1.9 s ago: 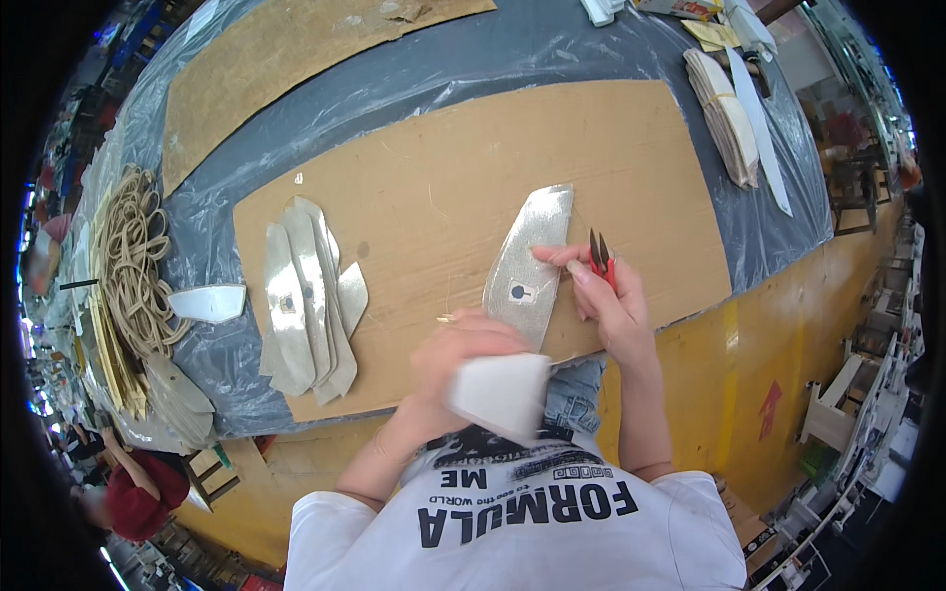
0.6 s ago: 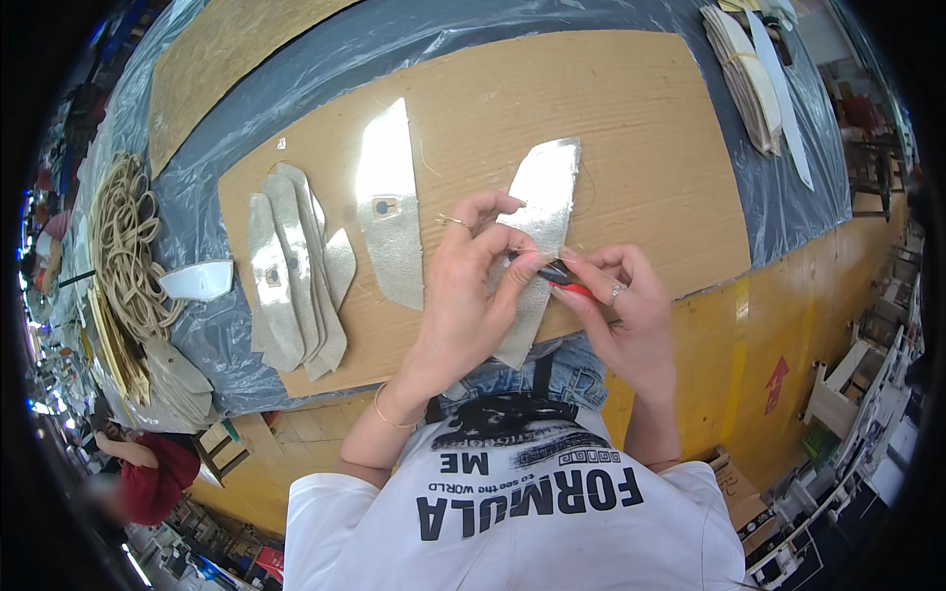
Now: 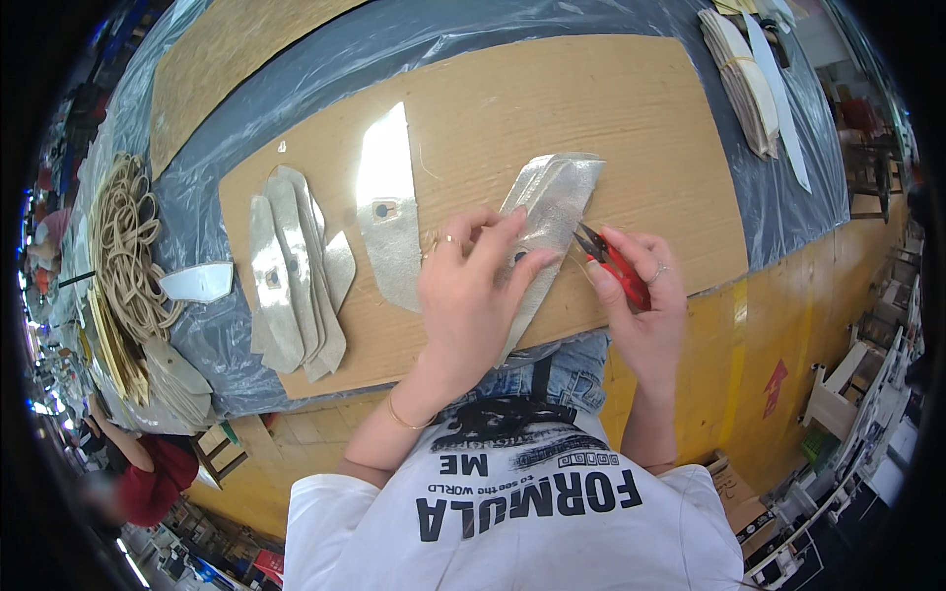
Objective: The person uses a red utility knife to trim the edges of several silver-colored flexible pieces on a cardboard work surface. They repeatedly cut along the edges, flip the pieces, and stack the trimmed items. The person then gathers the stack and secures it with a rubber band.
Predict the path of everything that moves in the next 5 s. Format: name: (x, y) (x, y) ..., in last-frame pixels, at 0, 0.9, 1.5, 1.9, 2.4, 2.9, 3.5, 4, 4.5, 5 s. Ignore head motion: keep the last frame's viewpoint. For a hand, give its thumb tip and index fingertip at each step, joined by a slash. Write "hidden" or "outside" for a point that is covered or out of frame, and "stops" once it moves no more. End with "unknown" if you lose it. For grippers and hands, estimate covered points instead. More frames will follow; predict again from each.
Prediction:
red thread snips: (613, 266) (601, 274) (578, 285) (572, 280) (564, 273) (582, 261) (590, 249) (620, 263) (576, 317) (592, 271)
silver piece with keyhole: (529, 244) (388, 197) (388, 197) (388, 197) (388, 197) (388, 197) (388, 197) (388, 197) (388, 197) hidden
silver piece with keyhole: hidden (524, 250) (528, 248) (529, 249) (529, 249) (530, 249) (529, 249) (517, 238) (429, 225) (402, 205)
left hand: (545, 259)/(518, 216) (364, 206)/(344, 176) (529, 287)/(523, 267) (519, 280)/(511, 268) (535, 295)/(518, 265) (549, 302)/(507, 210) (547, 296)/(507, 211) (519, 282)/(509, 251) (407, 257)/(411, 250) (522, 292)/(510, 249)
right hand: (594, 270)/(607, 231) (588, 280)/(597, 241) (578, 301)/(582, 259) (571, 297)/(569, 258) (573, 291)/(572, 258) (580, 277)/(573, 240) (585, 270)/(578, 237) (585, 292)/(604, 237) (535, 328)/(551, 265) (583, 287)/(592, 239)

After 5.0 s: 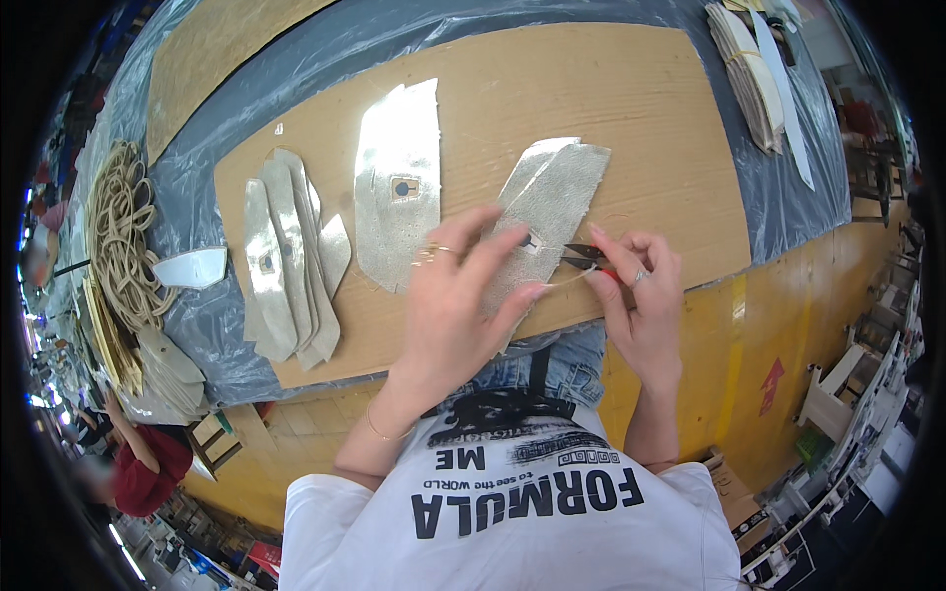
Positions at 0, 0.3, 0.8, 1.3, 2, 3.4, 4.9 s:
red thread snips: (594, 260) (582, 268) (590, 262) (596, 259) (608, 264) (680, 223) (598, 325)
silver piece with keyhole: (534, 239) (535, 239) (535, 236) (556, 217) (533, 238) stops
left hand: (522, 280)/(510, 235) (540, 293)/(522, 235) (539, 291)/(524, 234) (554, 265)/(557, 243) (523, 254)/(504, 232) (555, 290)/(511, 194) (529, 277)/(511, 224)
right hand: (584, 276)/(595, 228) (575, 290)/(585, 251) (577, 278)/(589, 241) (595, 279)/(607, 244) (589, 278)/(603, 242) (647, 231)/(663, 200) (560, 304)/(570, 275)

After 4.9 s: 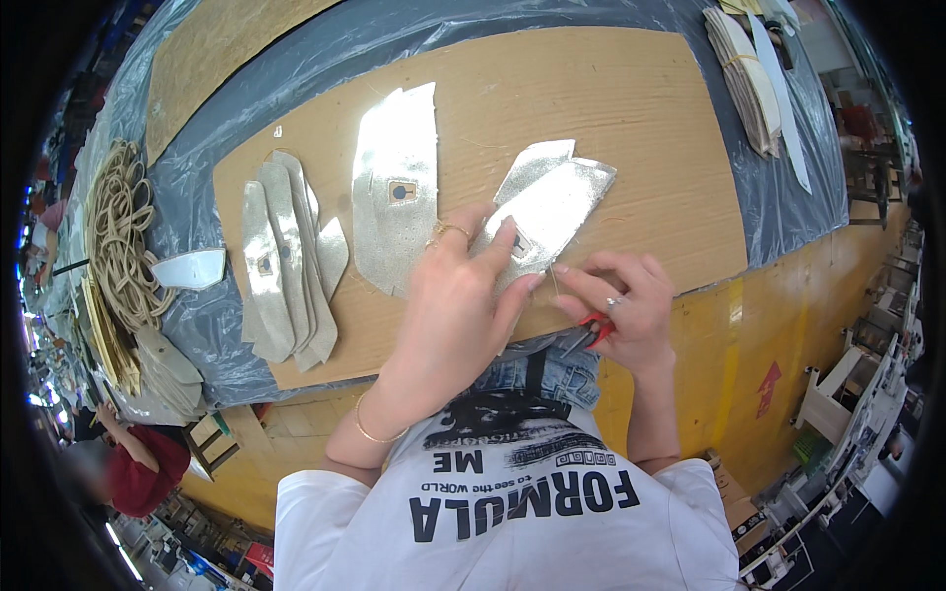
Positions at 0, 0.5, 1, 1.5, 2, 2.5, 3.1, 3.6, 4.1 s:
red thread snips: (594, 328) (589, 331) (581, 323) (561, 280) (556, 287) (637, 278) (553, 327) (615, 292) (571, 285)
silver piece with keyhole: (529, 239) (537, 228) (347, 197) (453, 164) stops
silver piece with keyhole: hidden (586, 213) (586, 213) (520, 249) (520, 251) (520, 248) (493, 255) (393, 196) (393, 196)
left hand: (525, 280)/(507, 228) (518, 275)/(504, 226) (337, 238)/(339, 234) (498, 289)/(487, 269) (506, 299)/(499, 288) (534, 308)/(494, 231) (499, 283)/(467, 233) (422, 233)/(372, 186) (525, 304)/(515, 289)
right hand: (556, 307)/(566, 278) (549, 308)/(553, 268) (546, 296)/(562, 274) (543, 304)/(560, 263) (544, 299)/(556, 269) (590, 281)/(640, 242) (524, 322)/(538, 270) (571, 287)/(601, 241) (563, 304)/(572, 260)

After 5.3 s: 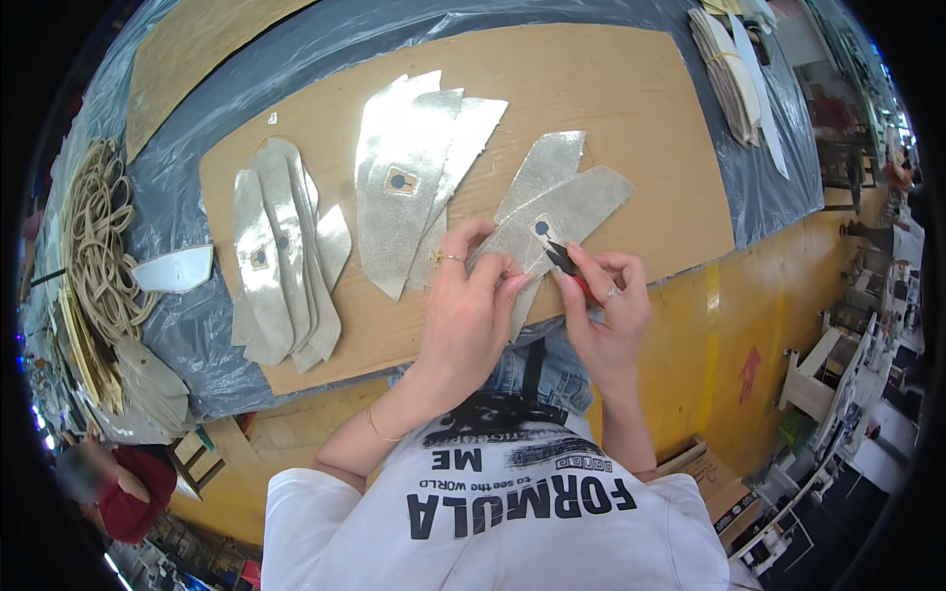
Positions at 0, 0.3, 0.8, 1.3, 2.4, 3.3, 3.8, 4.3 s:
red thread snips: (569, 267) (597, 274) (561, 307) (537, 325) (793, 302) (650, 241) (644, 176) (623, 223)
silver piece with keyhole: (542, 228) (545, 226) (545, 226) (543, 226) (539, 230) (544, 236) (555, 179) (552, 180)
left hand: (516, 280)/(506, 274) (516, 283)/(506, 283) (450, 322)/(413, 299) (453, 320)/(414, 271) (465, 318)/(462, 283) (548, 299)/(523, 205) (526, 217)/(496, 147) (549, 228)/(532, 213)
right hand: (558, 278)/(569, 248) (578, 272)/(598, 247) (525, 314)/(529, 249) (511, 304)/(505, 263) (821, 262)/(804, 261) (606, 218)/(633, 187) (599, 168)/(629, 133) (611, 232)/(620, 186)

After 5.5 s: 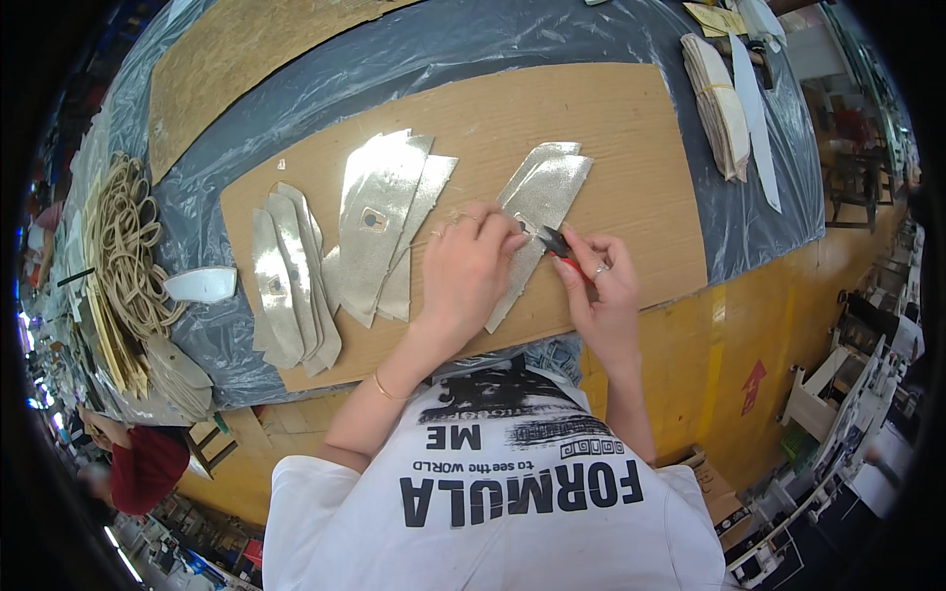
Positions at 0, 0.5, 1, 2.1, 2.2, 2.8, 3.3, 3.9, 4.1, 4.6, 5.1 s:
red thread snips: (563, 251) (548, 251) (557, 256) (606, 235) (606, 246) (599, 217) (569, 257) (549, 259) (564, 246) (593, 270) (576, 246)
silver piece with keyhole: (528, 225) (525, 226) (525, 226) (524, 226) (524, 226) (362, 243) (358, 229) (358, 229) (358, 229) (358, 229) hidden
silver piece with keyhole: hidden hidden hidden (551, 158) (551, 158) (551, 158) (517, 234) (516, 235) (520, 233) (546, 246) (354, 191)
left hand: (514, 237)/(507, 234) (519, 252)/(510, 236) (521, 247)/(507, 238) (540, 251)/(531, 216) (537, 239)/(529, 202) (364, 264)/(311, 219) (519, 276)/(508, 258) (512, 268)/(504, 261) (486, 266)/(481, 263) (504, 280)/(454, 206) (377, 238)/(350, 200)
right hand: (562, 265)/(565, 228) (549, 268)/(550, 235) (551, 268)/(548, 238) (580, 203)/(593, 202) (575, 214)/(588, 213) (582, 213)/(563, 191) (562, 268)/(569, 228) (551, 275)/(552, 242) (562, 258)/(571, 228) (547, 271)/(561, 274) (562, 260)/(580, 223)

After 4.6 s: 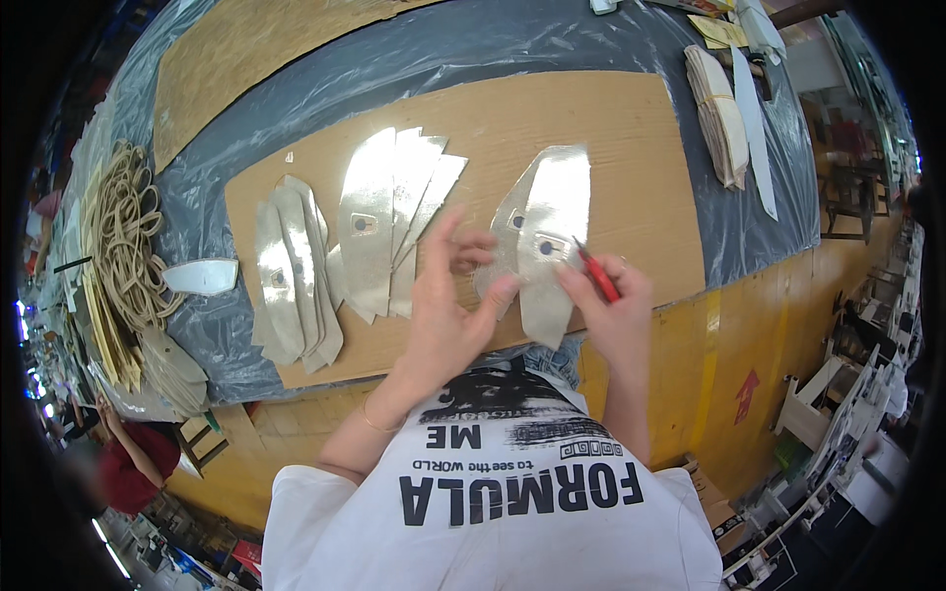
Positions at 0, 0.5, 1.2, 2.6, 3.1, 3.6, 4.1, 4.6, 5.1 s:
red thread snips: (596, 272) (579, 248) (562, 240) (612, 232) (586, 227) (594, 251) (562, 261) (593, 255) (629, 283)
silver piece with keyhole: (550, 247) (363, 186) (363, 185) (363, 185) (363, 185) hidden hidden hidden hidden
silver piece with keyhole: (513, 222) (513, 222) (525, 220) (518, 223) (404, 229) (351, 219) stops
silver piece with keyhole: hidden hidden hidden hidden (525, 227) (528, 225) (525, 226) (527, 226) (554, 211)
left hand: (509, 280)/(463, 204) (384, 233)/(360, 193) (535, 265)/(527, 194) (530, 262)/(490, 214) (400, 251)/(373, 229) (535, 282)/(519, 249) (521, 257)/(518, 255) (509, 243)/(489, 244) (552, 242)/(550, 202)
right hand: (551, 272)/(564, 275) (565, 261)/(583, 226) (562, 254)/(564, 225) (585, 218)/(593, 185) (569, 233)/(572, 206) (581, 258)/(597, 225) (558, 275)/(568, 241) (576, 256)/(589, 229) (604, 242)/(609, 242)

